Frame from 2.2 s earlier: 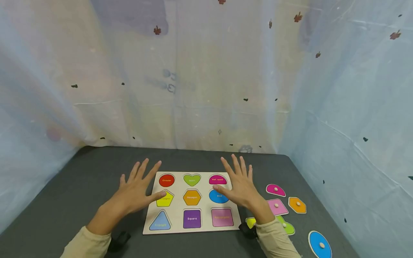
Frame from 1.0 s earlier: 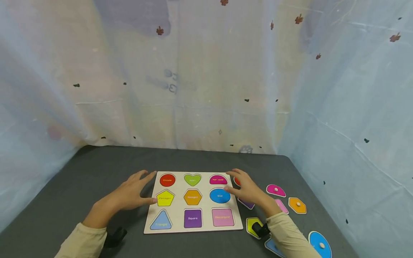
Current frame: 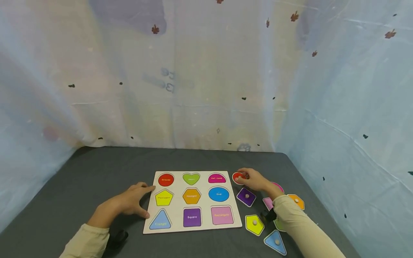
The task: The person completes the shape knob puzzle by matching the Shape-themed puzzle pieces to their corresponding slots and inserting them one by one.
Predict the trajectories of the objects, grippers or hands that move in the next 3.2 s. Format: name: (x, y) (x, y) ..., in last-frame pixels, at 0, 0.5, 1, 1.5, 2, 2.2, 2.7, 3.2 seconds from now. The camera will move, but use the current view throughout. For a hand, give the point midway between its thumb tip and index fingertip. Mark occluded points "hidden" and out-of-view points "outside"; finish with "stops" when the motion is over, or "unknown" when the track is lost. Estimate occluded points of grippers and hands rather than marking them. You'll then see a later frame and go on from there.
red circle knob puzzle piece: (239, 178) (239, 179) (239, 179) (237, 176) (228, 174) (224, 173) (214, 172) (202, 172)
right hand: (234, 177) (237, 179) (237, 180) (234, 176) (226, 174) (223, 173) (211, 172) (199, 172)

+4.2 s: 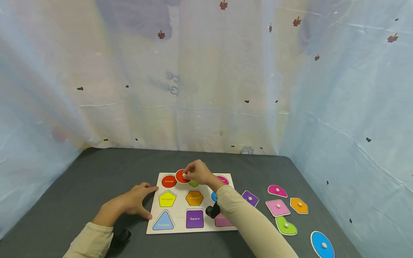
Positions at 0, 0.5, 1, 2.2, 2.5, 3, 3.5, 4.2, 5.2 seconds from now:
red circle knob puzzle piece: (183, 176) (174, 177) (169, 180) stops
right hand: (180, 177) (171, 178) (167, 179) (164, 183) (167, 183) (179, 183) (197, 184) (221, 186) (254, 200)

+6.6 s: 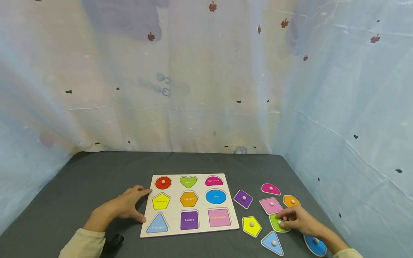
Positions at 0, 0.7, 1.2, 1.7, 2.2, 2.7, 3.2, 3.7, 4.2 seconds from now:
green heart knob puzzle piece: (279, 224) (279, 224) (279, 224) (281, 223) (279, 220) (272, 215) (264, 210) (256, 206) (252, 202)
right hand: (276, 223) (277, 224) (277, 225) (280, 224) (279, 220) (272, 215) (264, 210) (256, 207) (251, 203)

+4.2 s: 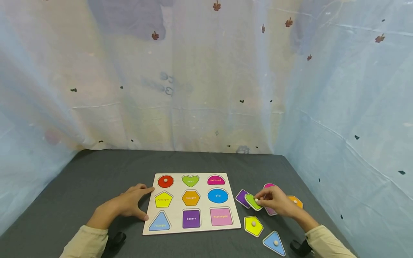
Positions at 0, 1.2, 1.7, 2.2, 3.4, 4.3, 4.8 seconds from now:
green heart knob puzzle piece: (254, 202) (231, 195) (223, 192) (216, 188) (200, 181) (192, 179) (190, 180)
right hand: (253, 203) (230, 195) (221, 191) (215, 188) (199, 180) (191, 178) (189, 180)

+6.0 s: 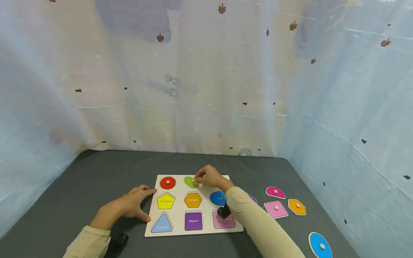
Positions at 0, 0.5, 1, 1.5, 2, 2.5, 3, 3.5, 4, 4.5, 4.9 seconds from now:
right hand: (192, 182) (195, 183) (201, 182) (211, 183) (220, 182) (228, 182) (236, 184) (247, 183) (259, 185) (269, 189) (273, 193)

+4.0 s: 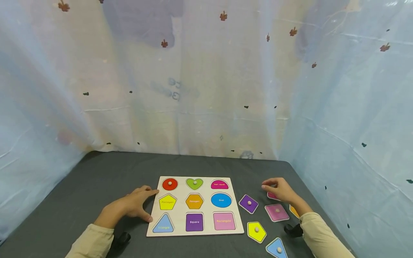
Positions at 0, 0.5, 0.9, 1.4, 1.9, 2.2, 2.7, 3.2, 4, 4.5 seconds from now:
magenta half-round knob puzzle piece: (274, 196) (274, 196) (276, 195) (277, 196) (276, 196) (274, 193) (272, 190) (264, 187) (253, 186) (246, 185)
right hand: (260, 187) (270, 192) (274, 195) (275, 196) (274, 196) (273, 194) (269, 191) (262, 188) (251, 186) (243, 185)

